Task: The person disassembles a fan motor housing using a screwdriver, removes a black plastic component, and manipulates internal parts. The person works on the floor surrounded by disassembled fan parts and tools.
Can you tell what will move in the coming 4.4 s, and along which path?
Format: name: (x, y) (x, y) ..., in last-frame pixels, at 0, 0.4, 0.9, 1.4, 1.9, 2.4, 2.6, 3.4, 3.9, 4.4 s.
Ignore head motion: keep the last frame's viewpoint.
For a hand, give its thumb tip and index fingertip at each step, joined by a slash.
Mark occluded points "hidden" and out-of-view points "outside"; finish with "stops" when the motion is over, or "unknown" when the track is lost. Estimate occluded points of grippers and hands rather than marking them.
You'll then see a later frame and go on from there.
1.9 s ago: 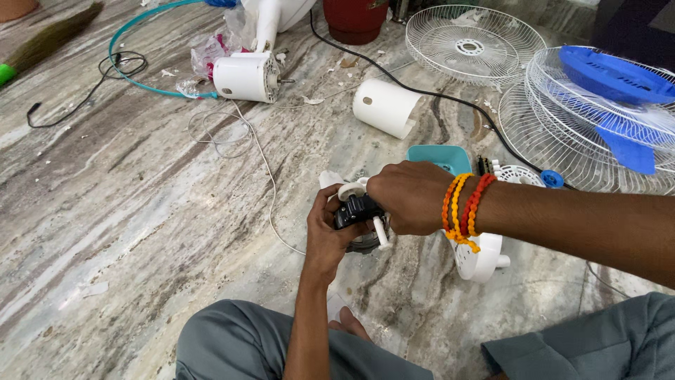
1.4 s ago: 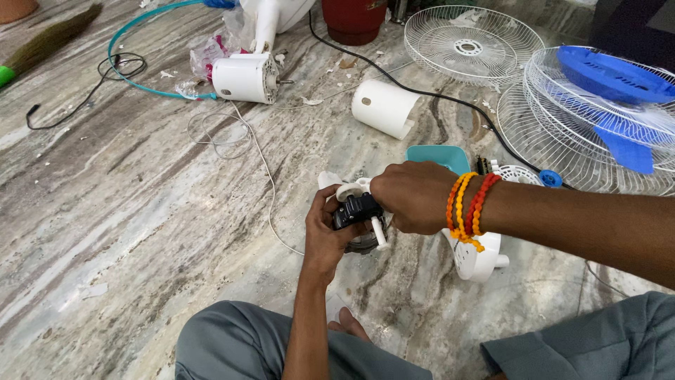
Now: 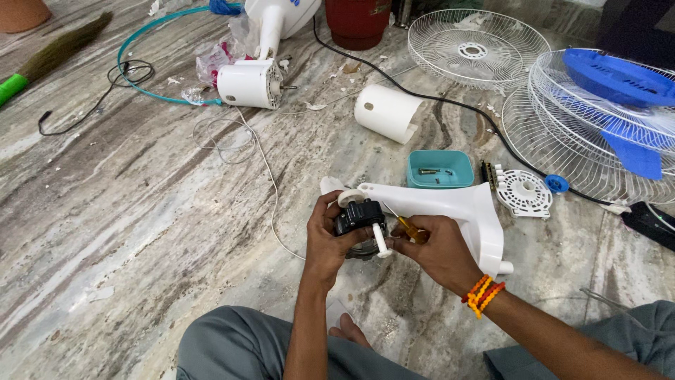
fan motor with black gearbox: (361, 221) (359, 220) (362, 221) (362, 218) (360, 218) (358, 213) (362, 209) (370, 216) stops
yellow-handled screwdriver: (406, 225) (396, 224) (395, 222) (460, 169) (453, 162) (453, 154) (442, 160) (445, 229) (423, 235) (409, 230)
white plastic fan stand: (459, 209) (459, 209) (459, 209) (459, 209) (459, 209) (459, 209) (450, 204) (450, 244) (449, 263) (449, 263)
left hand: (372, 231)/(348, 194) (370, 231)/(348, 194) (372, 231)/(350, 193) (377, 229)/(351, 193) (374, 224)/(347, 196) (354, 217)/(339, 191) (356, 208)/(343, 192) (388, 227)/(362, 186) (387, 235)/(367, 186) (388, 233)/(368, 184)
right hand: (390, 243)/(397, 238) (386, 241)/(397, 243) (389, 233)/(391, 228) (451, 188)/(452, 185) (449, 181)/(451, 180) (449, 163)/(449, 165) (440, 172)/(440, 174) (435, 240)/(436, 227) (420, 246)/(418, 232) (403, 241)/(415, 237)

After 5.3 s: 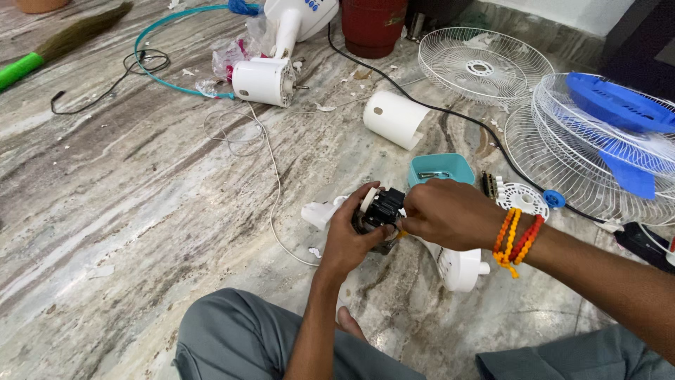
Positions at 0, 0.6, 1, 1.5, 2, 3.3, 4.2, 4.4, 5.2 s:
right hand: (405, 230)/(427, 232) (388, 234)/(409, 223) (401, 234)/(413, 230) (395, 230)/(409, 226) (395, 224)/(415, 222) (391, 224)/(412, 218) (395, 239)/(414, 225) (395, 227)/(412, 220) (391, 236)/(423, 227)

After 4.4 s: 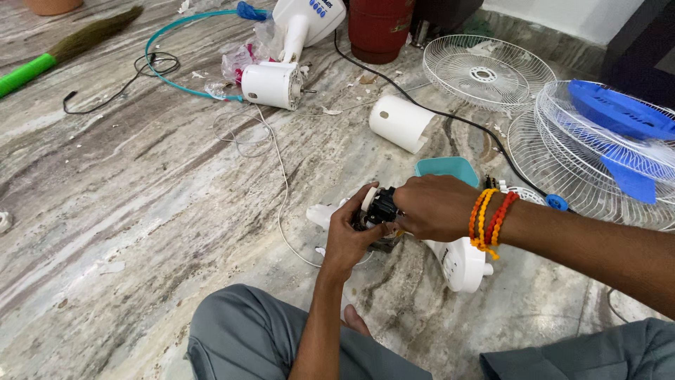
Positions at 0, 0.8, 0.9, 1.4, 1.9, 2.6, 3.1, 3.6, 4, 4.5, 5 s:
right hand: (402, 226)/(418, 220) (397, 235)/(429, 226) (402, 225)/(423, 221) (400, 223)/(421, 219) (396, 219)/(422, 213) (398, 219)/(427, 215) (405, 221)/(404, 210) (399, 227)/(399, 212) (397, 225)/(413, 217) (393, 224)/(424, 221) (391, 223)/(426, 215)

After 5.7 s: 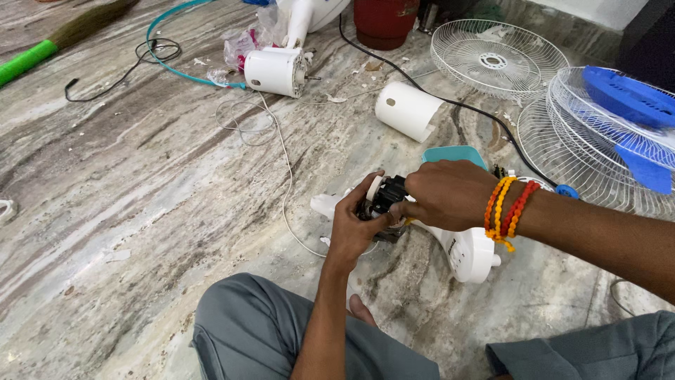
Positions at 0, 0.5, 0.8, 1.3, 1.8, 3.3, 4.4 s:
right hand: (399, 217)/(436, 211) (413, 225)/(409, 209) (399, 217)/(434, 212) (402, 221)/(431, 213) (402, 226)/(438, 211) (404, 227)/(421, 214) (412, 218)/(425, 209)

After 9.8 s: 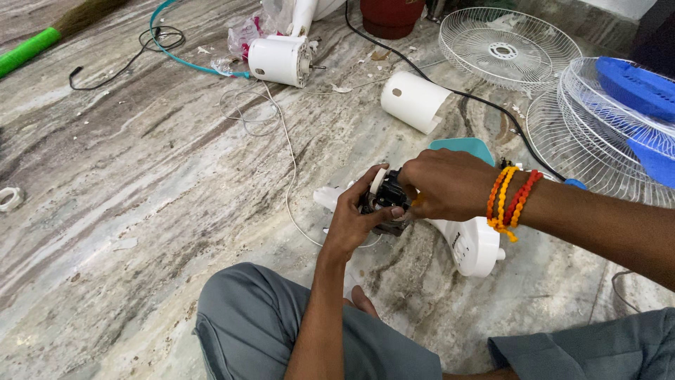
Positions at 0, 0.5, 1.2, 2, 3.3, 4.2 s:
yellow-handled screwdriver: (416, 201) (414, 194) (414, 195) (414, 195) (413, 203) (429, 184)
right hand: (414, 215)/(419, 203) (406, 210)/(416, 200) (412, 206)/(416, 190) (411, 208)/(415, 199) (416, 210)/(415, 206) (453, 190)/(425, 179)

